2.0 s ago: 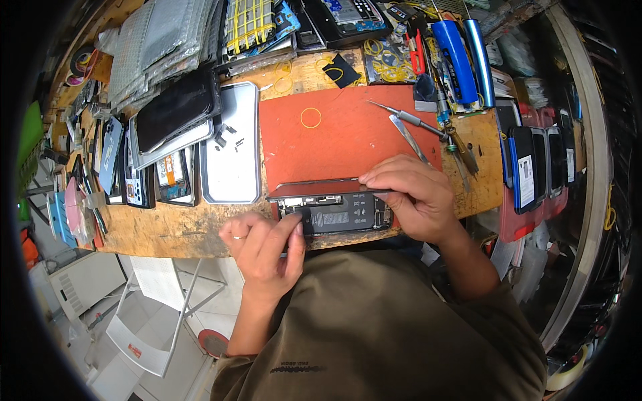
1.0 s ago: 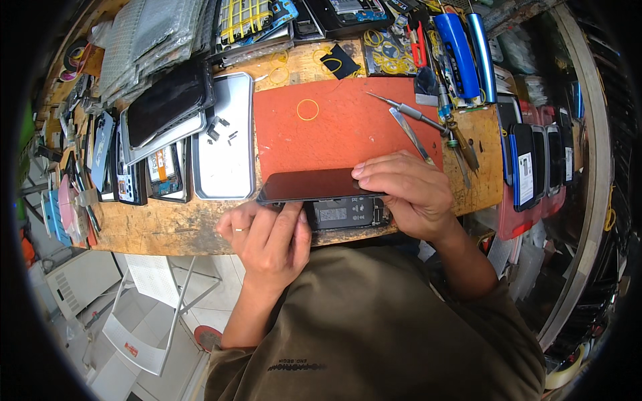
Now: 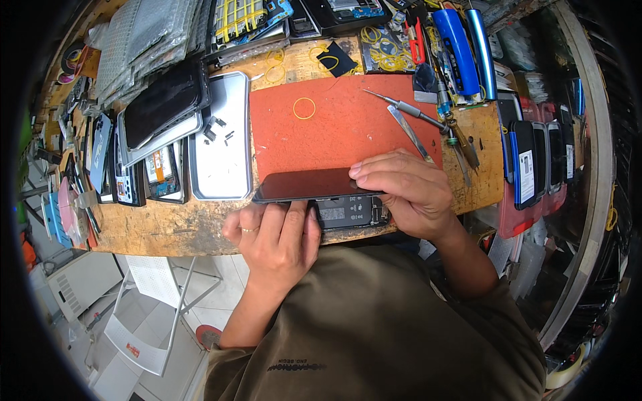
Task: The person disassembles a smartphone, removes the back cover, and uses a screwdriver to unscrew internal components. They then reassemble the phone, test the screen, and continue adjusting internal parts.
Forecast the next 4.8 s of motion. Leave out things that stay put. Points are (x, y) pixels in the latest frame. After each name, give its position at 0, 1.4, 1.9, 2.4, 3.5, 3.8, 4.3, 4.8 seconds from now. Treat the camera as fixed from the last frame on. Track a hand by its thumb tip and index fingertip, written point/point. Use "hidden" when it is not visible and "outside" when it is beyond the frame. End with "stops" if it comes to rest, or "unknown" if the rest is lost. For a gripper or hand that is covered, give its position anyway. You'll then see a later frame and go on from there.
left hand: (306, 212)/(300, 201) (304, 221)/(300, 203) (309, 226)/(300, 194) (304, 229)/(301, 201) (319, 229)/(313, 202) (319, 227)/(309, 197) (313, 233)/(304, 195) (323, 235)/(318, 204)
right hand: (369, 189)/(360, 181) (369, 196)/(360, 188) (371, 190)/(362, 179) (369, 188)/(360, 177) (368, 192)/(360, 179) (369, 189)/(359, 174) (372, 191)/(362, 172) (377, 192)/(368, 168)

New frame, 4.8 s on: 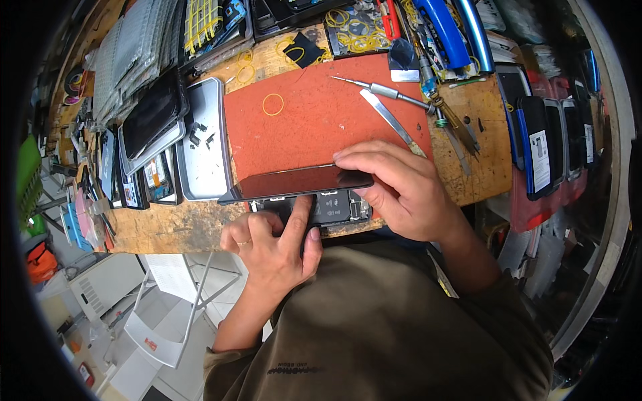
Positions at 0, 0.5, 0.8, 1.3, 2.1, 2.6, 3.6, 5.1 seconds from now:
black smartphone: (307, 199) (310, 200) (301, 200) (192, 52) (215, 83) (216, 85) (290, 118) (221, 79)
left hand: (311, 231)/(303, 200) (284, 244)/(224, 192) (285, 238)/(225, 153) (124, 64)/outside (134, 89)/(180, 12) (135, 96)/(184, 9) (216, 59)/(298, 23) (146, 84)/(187, 20)
right hand: (359, 185)/(343, 161) (359, 227)/(339, 173) (368, 223)/(337, 176) (257, 127)/(235, 51) (278, 169)/(262, 110) (279, 165)/(257, 108) (319, 16)/(297, 49) (281, 151)/(272, 59)

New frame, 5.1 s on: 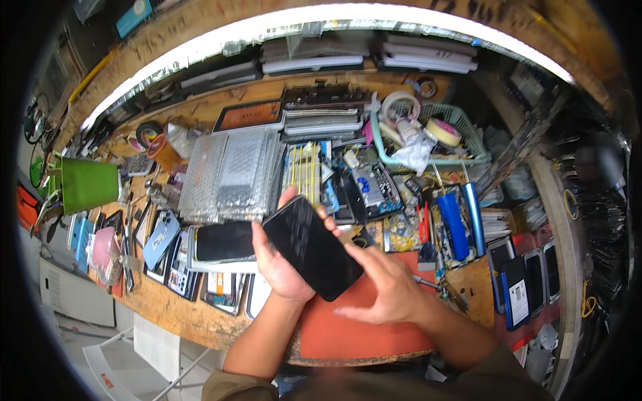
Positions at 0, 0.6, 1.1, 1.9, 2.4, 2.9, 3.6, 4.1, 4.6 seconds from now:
black smartphone: (312, 248) (315, 255) (325, 254) (336, 251) (326, 253) (327, 250) (368, 225) (344, 221) (303, 261)
left hand: (250, 221)/(293, 187) (257, 222)/(297, 194) (264, 218)/(313, 189) (275, 211)/(329, 184) (264, 218)/(316, 187) (261, 224)/(313, 183) (378, 254)/(370, 214) (375, 262)/(375, 249) (351, 259)/(368, 245)
right hand: (339, 305)/(349, 246) (329, 306)/(345, 255) (339, 313)/(360, 259) (348, 311)/(369, 255) (340, 313)/(361, 260) (348, 305)/(362, 245) (362, 268)/(387, 212) (360, 269)/(374, 222) (343, 301)/(348, 259)

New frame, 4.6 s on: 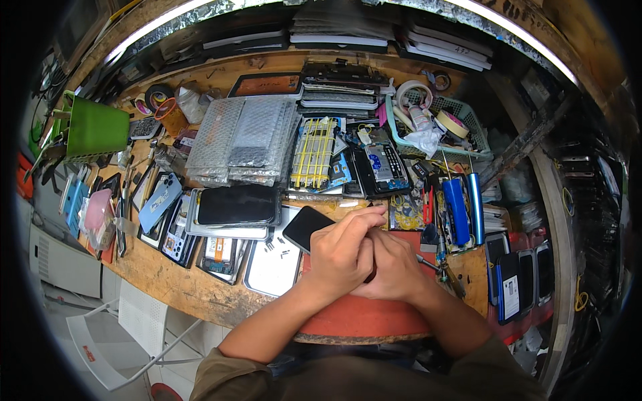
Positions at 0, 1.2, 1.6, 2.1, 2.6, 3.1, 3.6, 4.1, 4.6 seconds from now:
left hand: (360, 231)/(378, 216) (369, 241)/(377, 239) (374, 240)/(382, 238) (373, 243)/(379, 240) (368, 241)/(380, 238) (376, 257)/(391, 241) (355, 261)/(385, 278) (351, 279)/(389, 273) (372, 260)/(398, 260)
right hand: (344, 277)/(354, 232) (340, 267)/(345, 250) (349, 262)/(349, 247) (352, 260)/(350, 251) (351, 262)/(350, 250) (361, 293)/(350, 297) (341, 314)/(348, 333) (341, 315)/(359, 329) (352, 296)/(358, 309)

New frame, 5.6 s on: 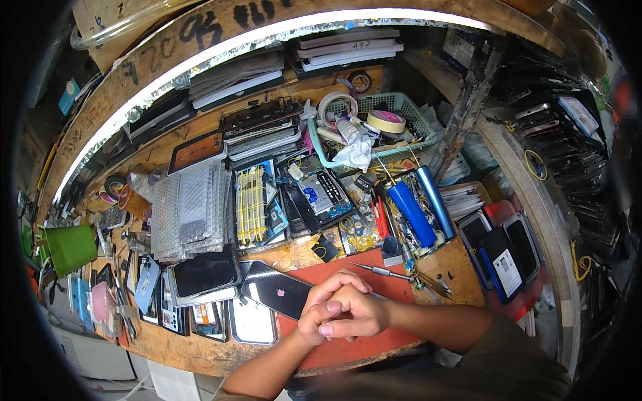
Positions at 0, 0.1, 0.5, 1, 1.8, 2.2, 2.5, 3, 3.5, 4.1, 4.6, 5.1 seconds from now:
phone display panel with handwritten label: (259, 114) (259, 114) (259, 114) (263, 113) (264, 106) (262, 109) (257, 120) (293, 216) (332, 225) stops
left hand: (332, 308)/(361, 291) (332, 308)/(362, 290) (316, 287)/(345, 248) (370, 291)/(379, 275) (389, 298)/(391, 289) (389, 297)/(390, 289) (383, 294)/(384, 287) (244, 232)/(254, 221) (310, 252)/(293, 239) (290, 248)/(282, 218) (301, 252)/(285, 220) (279, 246)/(286, 235)
right hand: (321, 320)/(315, 318) (315, 316)/(308, 312) (346, 291)/(332, 300) (304, 104)/(314, 114) (308, 92)/(307, 101) (310, 93)/(302, 99) (307, 108)/(304, 112) (356, 208)/(344, 202) (335, 238)/(336, 234) (356, 224)/(350, 224) (360, 224)/(355, 221) (355, 230)/(350, 225)

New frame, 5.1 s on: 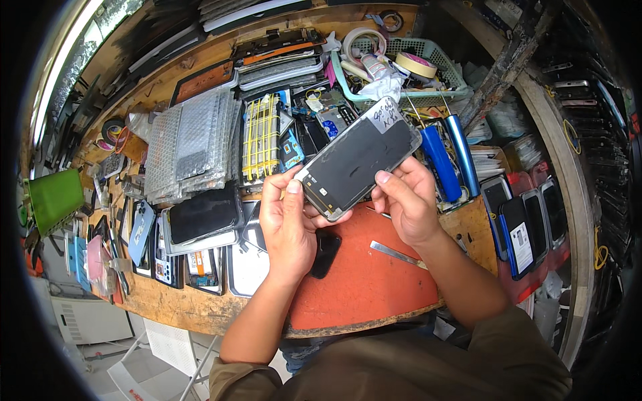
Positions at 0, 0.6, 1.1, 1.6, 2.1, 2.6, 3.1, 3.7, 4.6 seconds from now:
phone display panel with handwritten label: (358, 158) (365, 152) (378, 145) (261, 89) (209, 80) (202, 82) stops
flat metal pry blade: (398, 255) (398, 255) (398, 255) (398, 255) (398, 255) (398, 255) (398, 255) (408, 259) (354, 166)
left hand: (292, 183)/(300, 172) (334, 194)/(312, 157) (312, 174)/(313, 157) (373, 195)/(382, 187) (385, 219)/(380, 193) (384, 200)/(392, 192) (371, 223)/(373, 217) (366, 251)/(363, 246) (239, 182)/(267, 185)
right hand: (379, 172)/(373, 166) (389, 156)/(382, 155) (423, 135)/(416, 148) (292, 85)/(294, 92) (215, 71)/(211, 74) (229, 98)/(233, 99) (386, 132)/(383, 127) (350, 173)/(359, 174) (365, 152)/(364, 195)

